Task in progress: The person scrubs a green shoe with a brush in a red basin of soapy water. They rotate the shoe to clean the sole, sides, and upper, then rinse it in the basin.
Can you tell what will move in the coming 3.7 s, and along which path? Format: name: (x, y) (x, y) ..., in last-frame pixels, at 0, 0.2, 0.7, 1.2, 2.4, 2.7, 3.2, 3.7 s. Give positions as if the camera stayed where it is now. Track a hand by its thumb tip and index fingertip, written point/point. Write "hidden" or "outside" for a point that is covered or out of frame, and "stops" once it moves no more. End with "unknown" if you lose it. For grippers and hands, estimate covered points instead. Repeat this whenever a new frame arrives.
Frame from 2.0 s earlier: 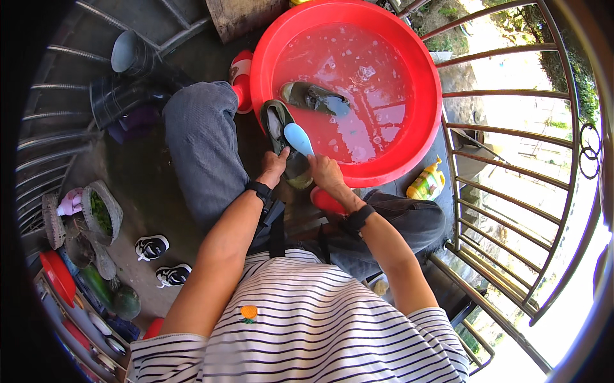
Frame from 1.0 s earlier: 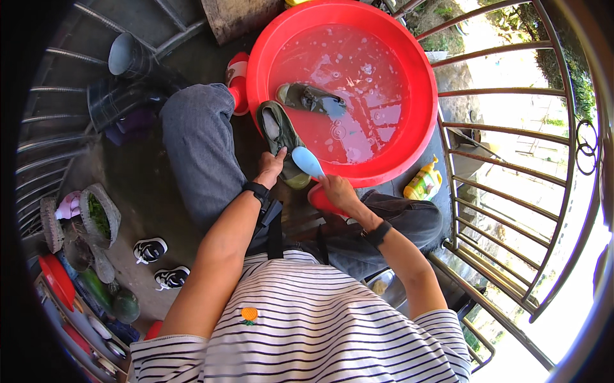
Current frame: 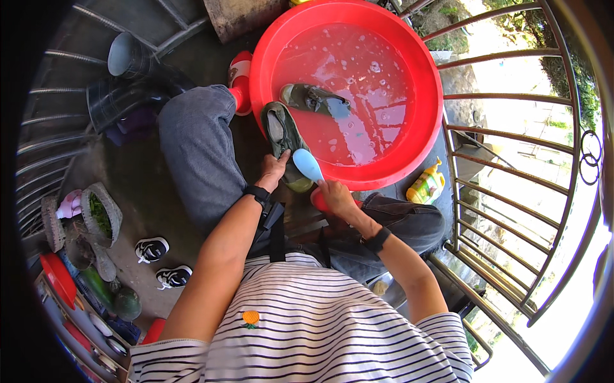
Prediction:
green canvas shoe: (287, 146) (286, 147) (286, 146) (287, 146) (290, 147) (315, 163) (308, 155) (299, 157)
light blue scrub brush: (309, 168) (294, 135) (291, 127) (291, 124) (335, 117) (359, 116) (357, 135) (356, 142)
left hand: (288, 152)/(278, 159) (289, 152)/(279, 161) (289, 151)/(278, 158) (290, 152)/(281, 158) (294, 153)/(291, 156) (310, 170)/(309, 164) (293, 148)/(293, 137) (333, 160)/(325, 151)
right hand: (314, 176)/(319, 183) (302, 147)/(306, 157) (299, 147)/(302, 153) (299, 145)/(302, 149) (326, 139)/(333, 149) (345, 137)/(353, 147) (342, 147)/(345, 155) (342, 154)/(342, 160)

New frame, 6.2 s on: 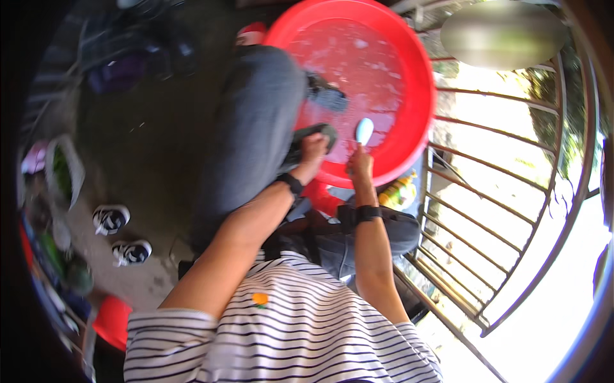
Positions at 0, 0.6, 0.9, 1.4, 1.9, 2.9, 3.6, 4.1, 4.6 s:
green canvas shoe: (300, 145) (292, 145) (290, 145) (290, 144) (290, 144) (289, 144) (290, 141) (285, 140) (298, 161)
light blue scrub brush: (364, 134) (341, 132) (334, 151) (332, 152) (335, 150) (340, 142) (338, 132) (325, 139) (327, 154)
left hand: (328, 138)/(329, 142) (323, 138)/(323, 143) (321, 138)/(322, 143) (321, 136)/(324, 139) (321, 138)/(323, 140) (320, 131)/(323, 132) (316, 131)/(315, 124) (311, 132)/(311, 133) (313, 131)/(317, 132)
right hand: (362, 144)/(356, 155) (337, 146)/(331, 159) (332, 162)/(324, 175) (331, 165)/(325, 179) (334, 163)/(327, 176) (336, 159)/(329, 173) (337, 147)/(327, 159) (321, 155)/(318, 165) (329, 173)/(323, 182)

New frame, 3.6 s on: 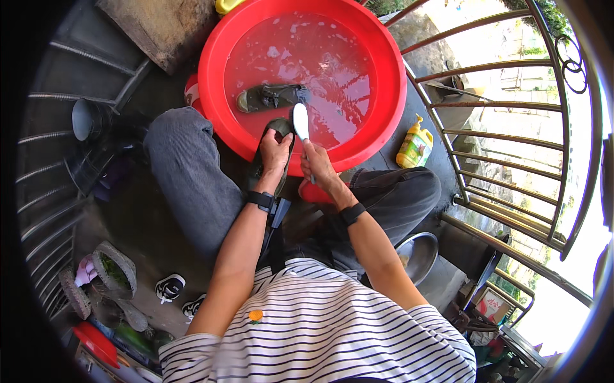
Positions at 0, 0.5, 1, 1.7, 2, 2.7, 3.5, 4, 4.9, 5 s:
green canvas shoe: (270, 156) (267, 157) (287, 169) (289, 171) (292, 173) (261, 137) stops
light blue scrub brush: (301, 125) (298, 137) (303, 151) (306, 151) (313, 115) (307, 144) (299, 162) (306, 166) (311, 169) (295, 147)
left hand: (287, 135)/(283, 129) (286, 137)/(287, 138) (285, 135)/(289, 134) (290, 140)/(295, 142) (294, 148)/(296, 150) (293, 164)/(294, 161) (289, 157)/(292, 155) stops
right hand: (307, 139)/(305, 155) (301, 153)/(307, 163) (312, 167)/(315, 177) (312, 163)/(316, 176) (313, 128)/(313, 144) (302, 154)/(304, 159) (308, 179)/(315, 182) (314, 177)/(324, 181) (318, 179)/(329, 181) (305, 162)/(315, 165)

